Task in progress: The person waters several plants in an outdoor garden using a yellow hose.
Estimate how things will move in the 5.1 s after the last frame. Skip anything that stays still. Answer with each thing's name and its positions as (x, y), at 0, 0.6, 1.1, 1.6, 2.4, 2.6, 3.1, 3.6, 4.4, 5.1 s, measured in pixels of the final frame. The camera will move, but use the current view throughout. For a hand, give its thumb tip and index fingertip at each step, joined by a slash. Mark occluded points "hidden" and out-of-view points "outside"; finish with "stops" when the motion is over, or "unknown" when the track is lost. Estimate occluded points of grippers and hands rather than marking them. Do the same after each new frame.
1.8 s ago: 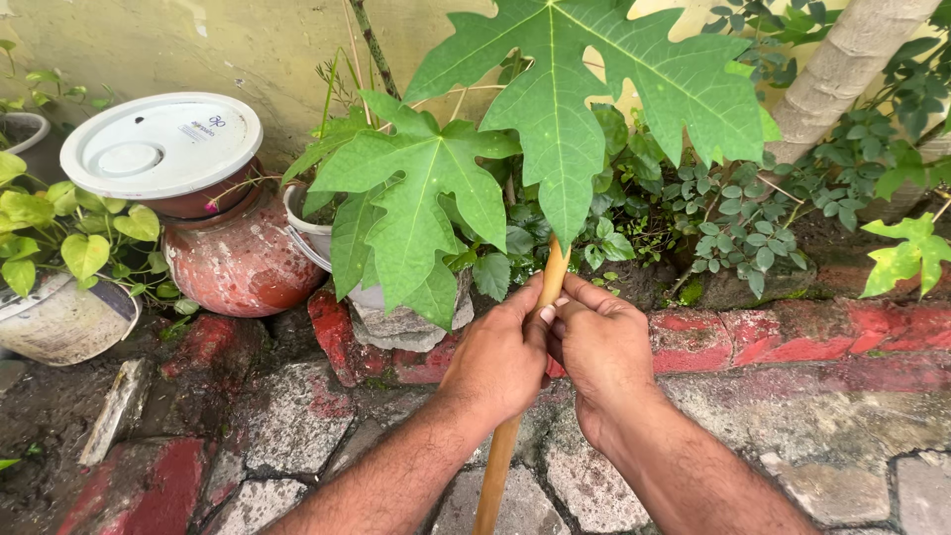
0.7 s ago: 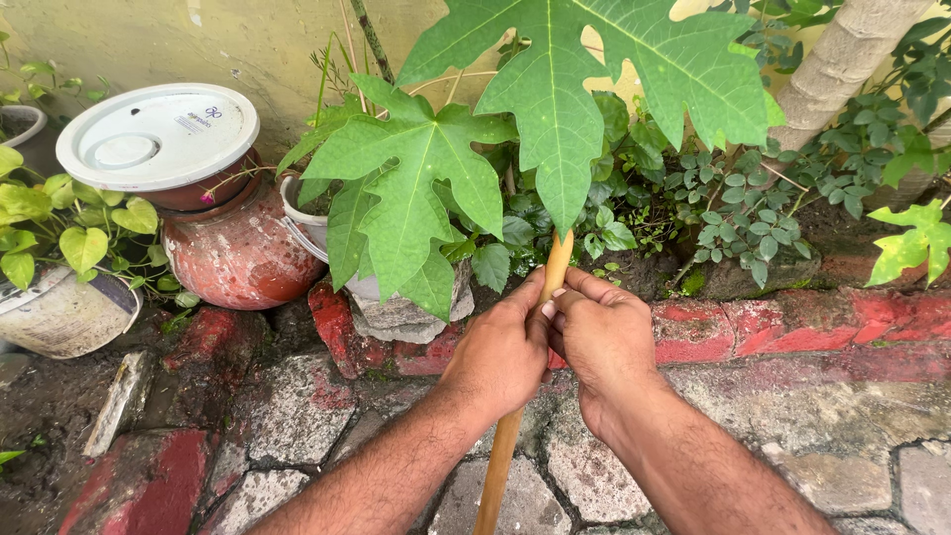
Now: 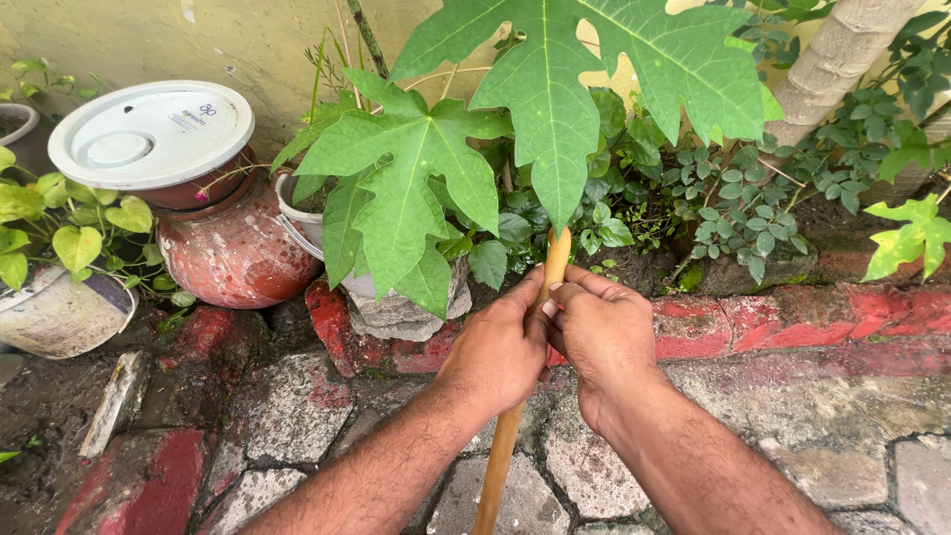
left hand: (550, 305)/(543, 260) (547, 306)/(537, 267) (550, 303)/(539, 264) (546, 310)/(540, 269) (539, 308)/(521, 278) (544, 302)/(531, 268) (558, 313)/(540, 266) (565, 319)/(549, 267) (562, 328)/(547, 274) (552, 317)/(545, 285)
right hand: (555, 289)/(545, 269) (553, 290)/(545, 271) (552, 291)/(543, 273) (552, 294)/(544, 275) (555, 290)/(548, 273) (554, 288)/(545, 275) (558, 285)/(551, 269) (565, 290)/(562, 274) stops

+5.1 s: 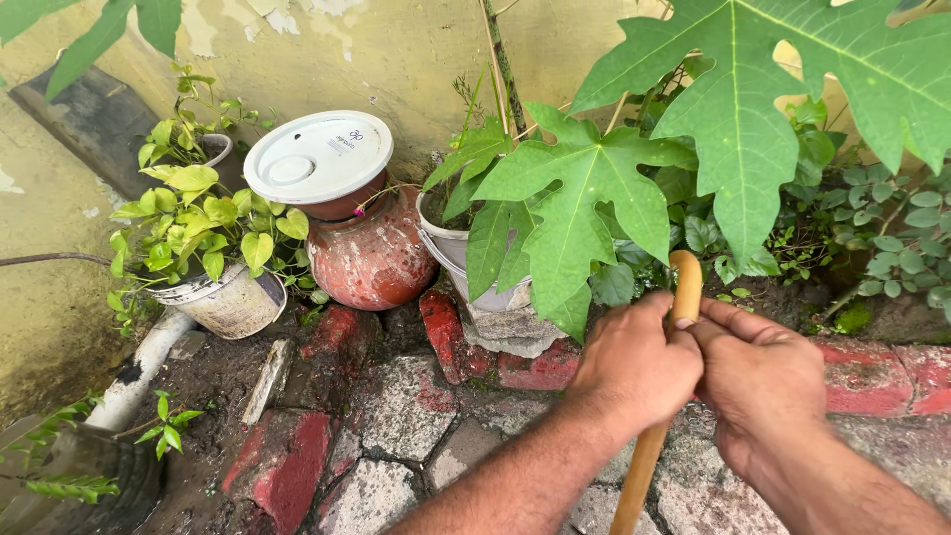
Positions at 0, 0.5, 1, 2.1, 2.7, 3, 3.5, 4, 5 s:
yellow garden hose: (685, 302) (685, 269) (662, 330) (660, 328) (665, 329) (677, 292) (684, 294) (681, 299) (679, 302)
left hand: (677, 340)/(670, 306) (795, 361)/(788, 365) outside/(829, 503) (950, 487)/(810, 486) outside/(826, 492) (857, 415)/(848, 409) (700, 299)/(689, 289) (664, 318)/(682, 311) (670, 316)/(687, 298)
right hand: (689, 317)/(687, 302) (691, 316)/(689, 300) (680, 323)/(675, 311) (673, 321)/(664, 314) (678, 317)/(666, 314) (695, 316)/(681, 315) (694, 317)/(695, 306) (682, 312)/(684, 293) (692, 306)/(694, 289)

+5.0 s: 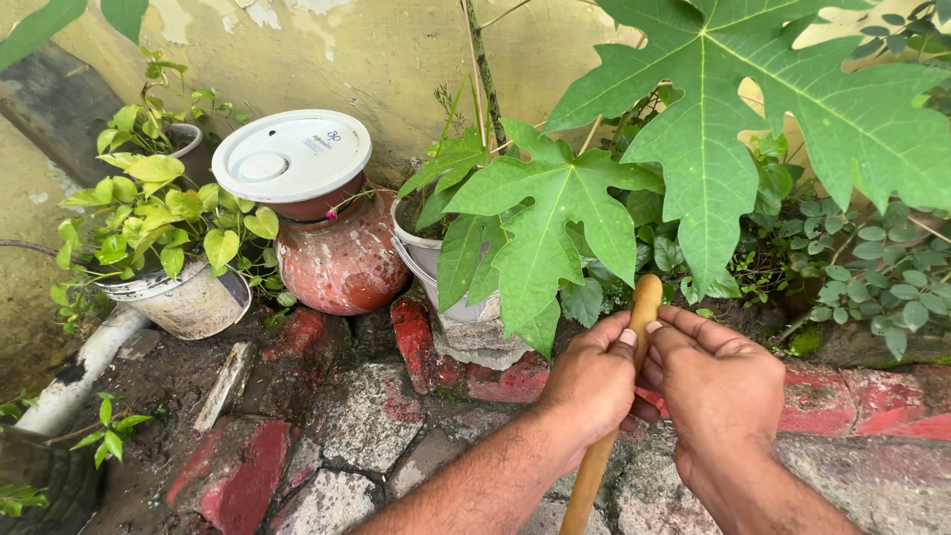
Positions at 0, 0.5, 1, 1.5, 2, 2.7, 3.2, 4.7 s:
yellow garden hose: (642, 321) (632, 327) (629, 342) (629, 353) stops
left hand: (633, 336)/(649, 317) (617, 349)/(625, 318) (621, 361)/(620, 330) (613, 376)/(620, 345) (625, 390)/(630, 334) (618, 387)/(628, 341) (629, 380)/(641, 361) (617, 387)/(620, 348)
right hand: (654, 325)/(656, 308) (634, 342)/(642, 320) (631, 357)/(639, 335) (630, 373)/(661, 350) (631, 364)/(650, 335) (627, 367)/(646, 341) stops

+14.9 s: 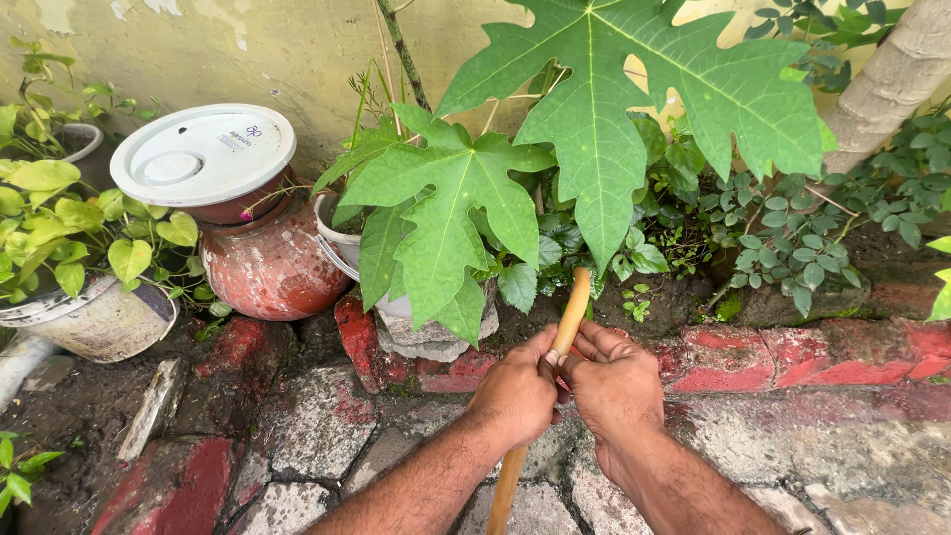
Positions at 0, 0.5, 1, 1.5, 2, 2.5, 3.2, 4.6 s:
yellow garden hose: (563, 339) (564, 340) (565, 340) (566, 341) (565, 341) (568, 343) (565, 334) (573, 256)
left hand: (548, 367)/(556, 328) (549, 366)/(557, 328) (548, 366)/(558, 328) (550, 366)/(556, 329) (553, 365)/(556, 330) (556, 367)/(563, 331) (552, 359)/(555, 327) (557, 320)/(541, 275)
right hand: (555, 354)/(574, 325) (555, 355)/(574, 326) (555, 354)/(573, 325) (557, 357)/(574, 328) (559, 357)/(575, 329) (561, 356)/(575, 329) (558, 348)/(567, 323) (588, 277)/(580, 220)

